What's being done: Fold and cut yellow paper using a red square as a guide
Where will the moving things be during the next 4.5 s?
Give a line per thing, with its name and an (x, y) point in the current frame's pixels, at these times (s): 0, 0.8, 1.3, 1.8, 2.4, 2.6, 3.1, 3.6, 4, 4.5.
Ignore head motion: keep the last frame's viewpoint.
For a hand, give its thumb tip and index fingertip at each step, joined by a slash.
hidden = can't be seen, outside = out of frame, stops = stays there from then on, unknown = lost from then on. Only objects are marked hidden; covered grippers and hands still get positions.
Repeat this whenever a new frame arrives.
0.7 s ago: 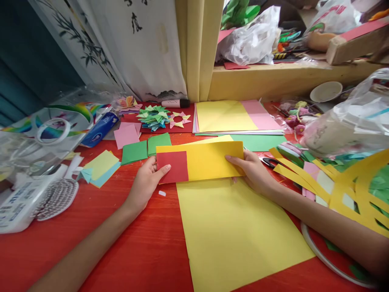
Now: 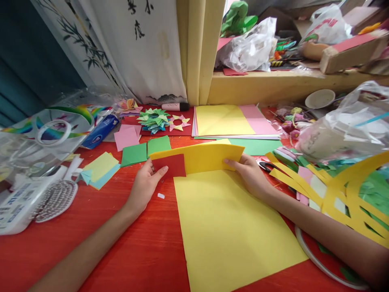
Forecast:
red paper square: (170, 166) (184, 179) stops
folded yellow paper strip: (202, 158) (220, 168) (224, 166) (225, 167) (225, 169) (225, 168) (225, 169) (222, 172) (221, 174) (219, 171)
left hand: (170, 166)/(165, 165) (181, 175)/(180, 167) (186, 179)/(183, 172) (183, 177)/(182, 169) (183, 178)/(182, 171) (183, 178)/(182, 170) stops
right hand: (227, 160)/(221, 153) (211, 187)/(208, 199) (208, 189)/(207, 206) (208, 190)/(201, 203) (205, 190)/(201, 203) (205, 189)/(203, 203) (207, 193)/(204, 204) (205, 200)/(204, 200) (205, 201)/(200, 194) (210, 191)/(210, 205)

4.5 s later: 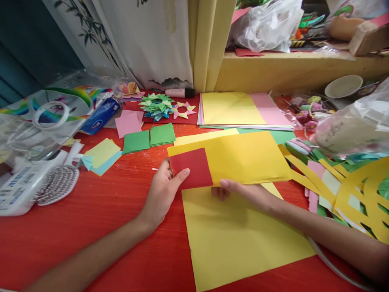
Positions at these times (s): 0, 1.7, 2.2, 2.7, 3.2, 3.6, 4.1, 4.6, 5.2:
red paper square: (191, 169) hidden (181, 163) (187, 167) (188, 168) (188, 168) (192, 174) stops
folded yellow paper strip: (229, 161) (209, 151) (219, 151) (223, 151) (224, 152) (224, 152) (235, 159) stops
right hand: (217, 182)/(216, 196) (242, 150)/(236, 142) (228, 171)/(215, 173) (220, 168)/(216, 174) (221, 170)/(216, 174) (220, 170)/(214, 173) (215, 184)/(215, 197) stops

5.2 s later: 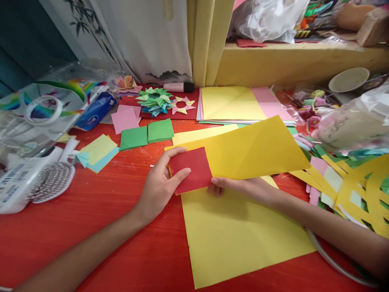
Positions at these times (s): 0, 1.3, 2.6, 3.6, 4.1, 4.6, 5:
red paper square: (191, 170) (191, 167) (191, 167) (168, 149) (164, 146) (160, 144) (169, 148)
folded yellow paper strip: (235, 153) (240, 153) (242, 155) (197, 133) (190, 128) (189, 123) (196, 129)
black-handled scissors: (273, 168) (273, 168) (273, 168) (273, 168) (264, 154) (294, 117) (300, 178)
left hand: (190, 168)/(186, 151) (198, 174)/(190, 167) (197, 173)/(191, 165) (175, 155)/(176, 161) (171, 152)/(173, 156) (168, 149)/(169, 149) (177, 152)/(172, 156)
right hand: (213, 179)/(213, 192) (213, 177)/(214, 192) (213, 180)/(214, 194) (259, 127)/(250, 139) (277, 157)/(285, 160) (304, 124)/(290, 114) (277, 201)/(267, 195)

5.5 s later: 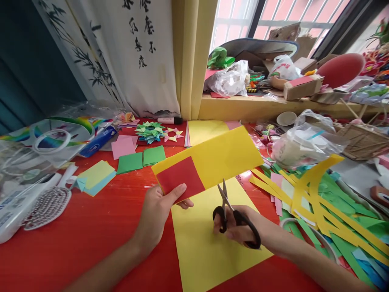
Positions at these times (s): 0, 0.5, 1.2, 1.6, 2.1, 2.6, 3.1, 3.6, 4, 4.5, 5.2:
red paper square: (181, 180) (187, 191) (191, 196) (191, 195) (190, 195) (189, 194) (192, 197) (192, 197) (195, 201) (198, 205) (201, 208)
folded yellow paper strip: (208, 164) (222, 172) (225, 175) (223, 175) (222, 174) (221, 172) (223, 178) (222, 176) (226, 181) (231, 183) (220, 182)
black-handled scissors: (230, 213) (229, 227) (229, 227) (227, 226) (226, 223) (225, 222) (226, 223) (225, 222) (227, 225) (229, 227) (231, 229)
left hand: (186, 187)/(189, 197) (193, 198)/(200, 213) (199, 203)/(205, 219) (198, 204)/(205, 219) (197, 202)/(204, 220) (196, 202)/(203, 217) (198, 204)/(202, 226) (198, 204)/(203, 224) (202, 207)/(205, 234) (204, 212)/(207, 238) (208, 215)/(211, 244)
right hand: (223, 234)/(217, 227) (220, 249)/(228, 245) (219, 242)/(229, 246) (215, 236)/(232, 244) (213, 237)/(232, 244) (211, 236)/(232, 244) (212, 238)/(231, 245) (209, 235)/(229, 243) (211, 232)/(227, 244) (212, 233)/(220, 245) (223, 236)/(227, 245)

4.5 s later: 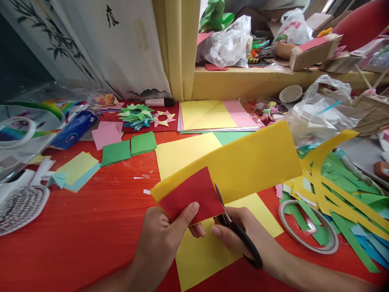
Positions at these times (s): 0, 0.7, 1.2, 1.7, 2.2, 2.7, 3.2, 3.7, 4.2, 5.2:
red paper square: (192, 197) (195, 201) (194, 199) (196, 200) (195, 199) (196, 200) (195, 199) (198, 202) (197, 202) (200, 204)
folded yellow paper strip: (230, 170) (217, 169) (213, 165) (216, 168) (216, 166) (216, 167) (215, 166) (218, 170) stops
black-handled scissors: (227, 217) (230, 220) (227, 215) (228, 215) (227, 213) (228, 212) (227, 211) (229, 210) stops
left hand: (199, 205)/(203, 234) (203, 208)/(208, 241) (198, 204)/(202, 237) (201, 204)/(204, 237) (201, 203)/(205, 235) (203, 206)/(207, 237) (202, 203)/(206, 235) (205, 208)/(208, 243) (204, 207)/(206, 240) (206, 209)/(206, 245)
right hand: (209, 227)/(218, 236) (221, 233)/(225, 236) (211, 227)/(222, 235) (210, 223)/(225, 234) (208, 219)/(226, 233) (208, 220)/(228, 235) (207, 220)/(226, 233) (217, 221)/(230, 237) (210, 216)/(228, 235) (211, 215)/(230, 234)

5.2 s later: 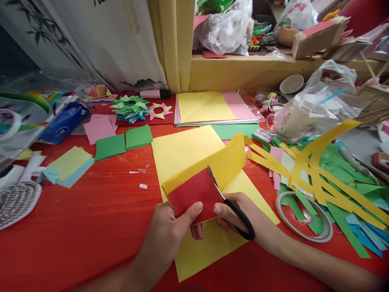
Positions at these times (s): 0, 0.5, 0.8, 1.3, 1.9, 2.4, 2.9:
red paper square: (196, 197) (198, 199) (196, 197) (198, 201) (200, 203) (199, 203) (185, 186)
folded yellow paper strip: (217, 165) (219, 165) (219, 166) (222, 170) (224, 173) (225, 173) (245, 171)
black-handled scissors: (226, 200) (227, 201) (224, 199) (223, 198) (224, 197) (222, 194) (227, 189)
left hand: (203, 202)/(202, 238) (205, 205)/(204, 242) (204, 203)/(201, 238) (206, 206)/(202, 242) (209, 210)/(204, 249) (207, 208)/(204, 247) (192, 190)/(188, 213)
right hand: (208, 208)/(226, 226) (208, 210)/(225, 226) (207, 206)/(226, 225) (206, 206)/(227, 225) (207, 207)/(232, 216) (206, 202)/(232, 213) (223, 176)/(225, 213)

